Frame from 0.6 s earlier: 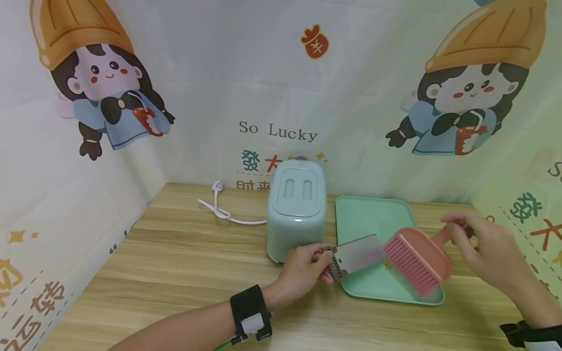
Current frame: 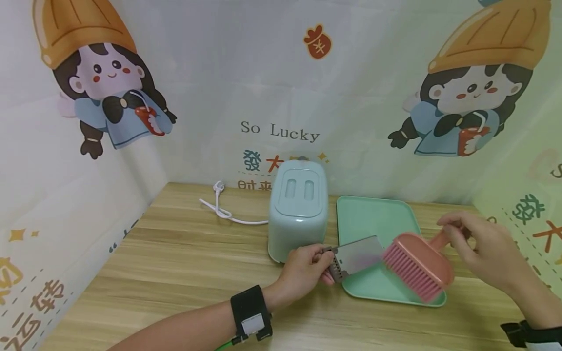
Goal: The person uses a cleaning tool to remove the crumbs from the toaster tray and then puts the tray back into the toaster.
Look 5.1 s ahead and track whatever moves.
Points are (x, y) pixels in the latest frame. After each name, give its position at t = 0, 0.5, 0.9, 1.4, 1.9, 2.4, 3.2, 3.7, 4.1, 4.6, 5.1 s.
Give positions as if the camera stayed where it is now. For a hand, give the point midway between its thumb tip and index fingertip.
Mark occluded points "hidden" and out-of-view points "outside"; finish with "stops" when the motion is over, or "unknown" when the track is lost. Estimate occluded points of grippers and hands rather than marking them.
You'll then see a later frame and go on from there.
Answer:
pink hand brush: (425, 261) (424, 258) (427, 254) (426, 266) (428, 264) (427, 263) (415, 225) (394, 236) (422, 228) (410, 231) (404, 237)
right hand: (424, 223) (421, 220) (423, 216) (422, 225) (423, 223) (423, 223) (430, 203) (413, 208) (439, 203) (427, 209) (427, 211)

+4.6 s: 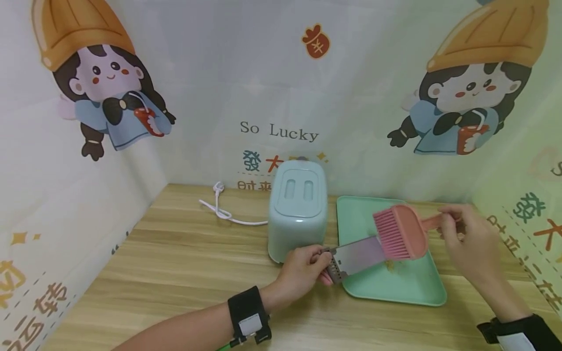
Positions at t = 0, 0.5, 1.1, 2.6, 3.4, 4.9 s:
pink hand brush: (410, 230) (404, 236) (426, 234) (469, 225) (464, 238) (459, 244)
right hand: (426, 208) (426, 210) (444, 207) (476, 229) (466, 244) (445, 247)

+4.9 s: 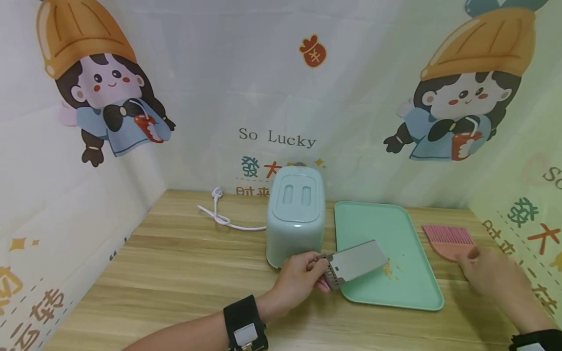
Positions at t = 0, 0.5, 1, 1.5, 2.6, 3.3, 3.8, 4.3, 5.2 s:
metal toaster crumb tray: (356, 262) (359, 255) (361, 249) (363, 262) (294, 310) (292, 299) (293, 284) (292, 280) (291, 277)
left hand: (320, 256) (324, 255) (328, 256) (299, 215) (284, 186) unknown
right hand: (442, 252) (362, 263) (345, 266) (356, 279) (301, 324) (294, 303) (294, 284) (297, 273) (301, 261)

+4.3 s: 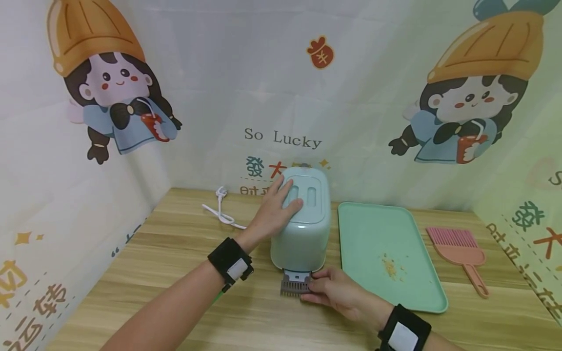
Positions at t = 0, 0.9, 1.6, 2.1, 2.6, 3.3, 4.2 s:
left hand: (289, 188) (289, 188) (285, 184) (273, 223) (276, 246) stops
right hand: (300, 273) (305, 261) (306, 260) (311, 251) (306, 250) stops

